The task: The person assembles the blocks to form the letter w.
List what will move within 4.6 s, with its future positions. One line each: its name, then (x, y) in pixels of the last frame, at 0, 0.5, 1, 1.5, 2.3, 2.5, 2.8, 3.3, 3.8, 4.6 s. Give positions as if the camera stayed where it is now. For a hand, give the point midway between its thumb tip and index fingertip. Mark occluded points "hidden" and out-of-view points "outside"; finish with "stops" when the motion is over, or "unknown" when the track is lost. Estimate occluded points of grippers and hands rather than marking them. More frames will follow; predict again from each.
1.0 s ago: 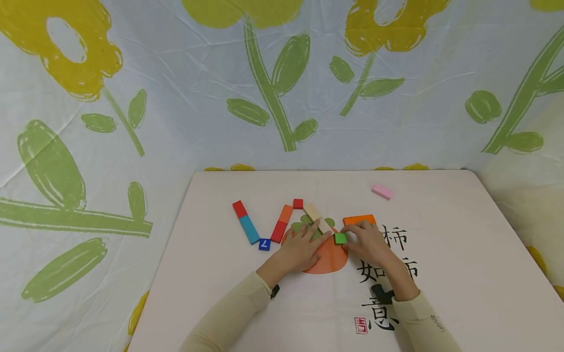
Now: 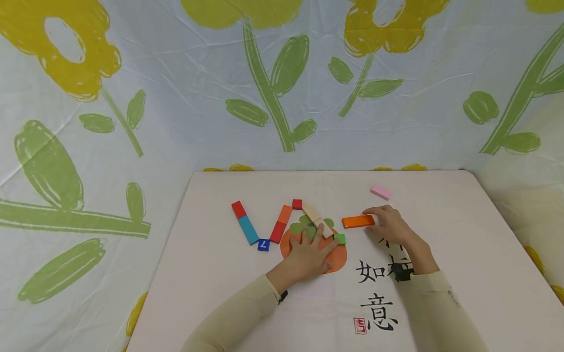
right hand: (368, 222) (367, 222) (366, 220) (363, 214) stops

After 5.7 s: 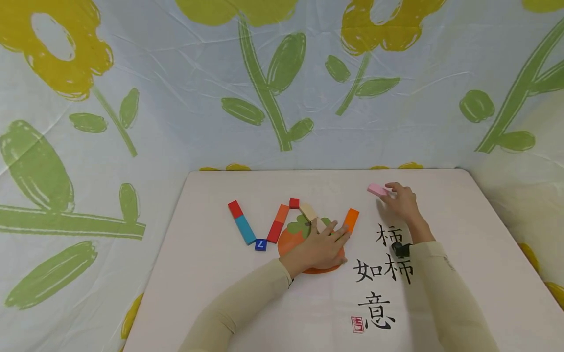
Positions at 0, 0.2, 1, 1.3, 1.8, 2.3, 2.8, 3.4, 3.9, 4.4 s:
pink block: (377, 190) (377, 190) (378, 190) (377, 190) (373, 191) (363, 201) (360, 202) stops
right hand: (388, 190) (387, 190) (388, 193) (388, 193) (383, 193) (371, 201) (370, 198) (365, 196) stops

